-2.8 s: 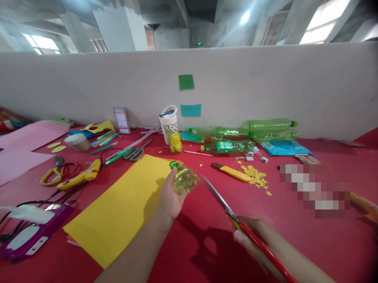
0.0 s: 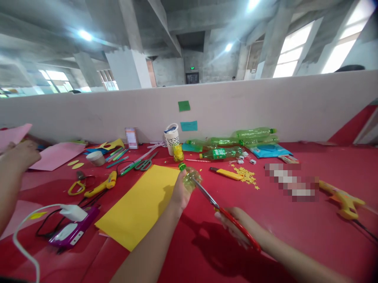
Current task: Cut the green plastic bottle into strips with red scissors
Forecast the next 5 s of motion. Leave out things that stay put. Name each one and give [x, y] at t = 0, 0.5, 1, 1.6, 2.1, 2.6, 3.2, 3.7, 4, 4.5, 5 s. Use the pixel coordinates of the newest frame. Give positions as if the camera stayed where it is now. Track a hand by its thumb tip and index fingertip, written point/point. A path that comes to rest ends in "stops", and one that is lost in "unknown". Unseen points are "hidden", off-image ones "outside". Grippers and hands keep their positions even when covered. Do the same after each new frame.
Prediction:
cut-off green plastic bottle top: [190, 177] [194, 177] [194, 177] [194, 178] [196, 179] [197, 181] stops
left hand: [186, 170]/[191, 170] [189, 172]/[193, 170] [192, 173]/[193, 171] [190, 173]/[193, 171] [191, 173]/[194, 174] [191, 175]/[194, 174] [191, 176]/[192, 173] [192, 176]/[193, 172] [192, 176]/[193, 171] stops
right hand: [213, 213]/[227, 227] [215, 213]/[227, 229] [215, 209]/[228, 226] [216, 213]/[230, 227] [217, 207]/[231, 224] stops

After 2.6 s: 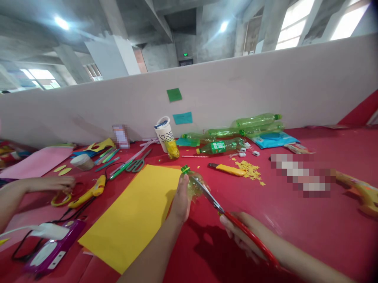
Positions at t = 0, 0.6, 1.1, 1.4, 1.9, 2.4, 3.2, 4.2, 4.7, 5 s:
cut-off green plastic bottle top: [193, 182] [194, 183] [194, 183] [194, 182] [195, 183] [195, 183] [184, 179] [189, 181] stops
left hand: [186, 177]/[190, 175] [186, 178]/[187, 174] [187, 178]/[189, 172] [187, 178]/[189, 172] [191, 180]/[192, 174] [190, 180]/[190, 172] [177, 171]/[183, 171] [183, 174]/[188, 174] stops

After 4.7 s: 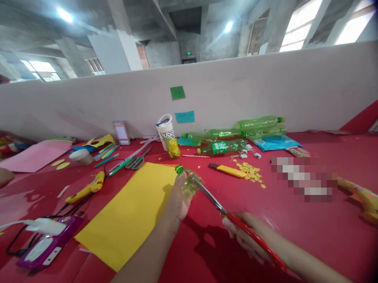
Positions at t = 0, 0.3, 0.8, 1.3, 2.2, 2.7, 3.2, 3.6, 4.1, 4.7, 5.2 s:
cut-off green plastic bottle top: [189, 181] [188, 181] [189, 181] [189, 181] [190, 181] [192, 181] [193, 182] stops
left hand: [184, 173]/[189, 173] [184, 174]/[187, 173] [182, 172]/[189, 174] [182, 172]/[189, 173] [183, 173]/[191, 174] [186, 174]/[192, 174] [188, 175]/[191, 173] [186, 174]/[189, 172] [191, 178]/[194, 173] unknown
right hand: [220, 217]/[234, 235] [220, 219]/[236, 238] [218, 219]/[232, 240] [215, 224]/[233, 240] [216, 221]/[235, 239] [218, 216]/[231, 239] [217, 218]/[234, 240] [216, 217]/[232, 238] [219, 214]/[230, 237] [219, 215]/[233, 239] [222, 212]/[234, 238]

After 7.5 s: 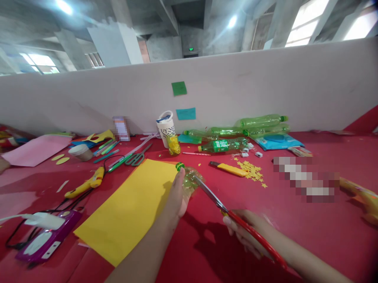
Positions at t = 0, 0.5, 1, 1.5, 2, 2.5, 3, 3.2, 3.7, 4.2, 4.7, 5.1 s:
cut-off green plastic bottle top: [190, 178] [187, 176] [189, 178] [187, 178] [190, 179] [190, 179] [191, 179] [192, 180] [192, 180] [195, 181] stops
left hand: [183, 168]/[190, 170] [183, 169]/[188, 168] [184, 170]/[190, 169] [184, 170]/[188, 169] [187, 173]/[190, 170] [188, 174]/[190, 171] [184, 170]/[192, 171] [184, 170]/[193, 172] [186, 171]/[191, 172] [189, 175]/[193, 173] [189, 174]/[194, 170] [193, 175]/[198, 171]

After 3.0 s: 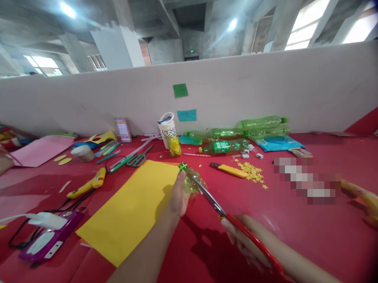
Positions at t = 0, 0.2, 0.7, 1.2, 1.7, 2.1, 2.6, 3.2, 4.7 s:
cut-off green plastic bottle top: [192, 180] [193, 180] [193, 181] [196, 182] [195, 182] [198, 183] [198, 183] [194, 182] [202, 185]
scissors with red and yellow handles: [227, 217] [228, 216] [228, 215] [229, 215] [229, 214] [229, 213] [227, 213] [237, 193] [237, 194]
left hand: [185, 171]/[193, 172] [185, 171]/[194, 173] [187, 172]/[192, 173] [190, 176]/[194, 174] [190, 174]/[195, 171] [194, 176]/[199, 172] [192, 177]/[194, 172] [188, 172]/[193, 173] [197, 177]/[203, 176]
right hand: [218, 216]/[233, 240] [221, 215]/[232, 239] [219, 216]/[233, 238] [220, 215]/[233, 238] [221, 213]/[232, 237] [221, 212]/[232, 235] [221, 211]/[230, 237] [228, 198]/[232, 211] [230, 203]/[234, 214]

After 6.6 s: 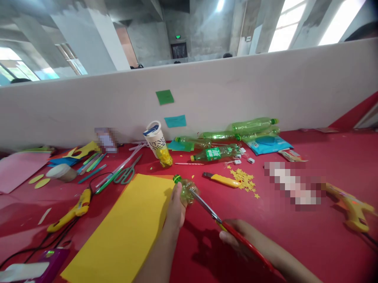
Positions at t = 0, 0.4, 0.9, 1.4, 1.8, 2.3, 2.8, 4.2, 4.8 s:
cut-off green plastic bottle top: [187, 190] [189, 191] [188, 190] [190, 191] [188, 190] [190, 193] [190, 192] [193, 193] [194, 194]
left hand: [181, 182]/[185, 182] [182, 184]/[187, 184] [181, 183]/[187, 183] [183, 184]/[187, 184] [182, 184]/[185, 183] [182, 185]/[187, 185] [182, 185]/[187, 185] [185, 190]/[183, 188] [187, 191]/[185, 186]
right hand: [219, 237]/[232, 244] [218, 237]/[232, 248] [217, 238]/[233, 247] [217, 239]/[233, 247] [215, 236]/[232, 246] [215, 240]/[229, 251] [211, 234]/[229, 249] [214, 228]/[225, 250] [211, 230]/[231, 245]

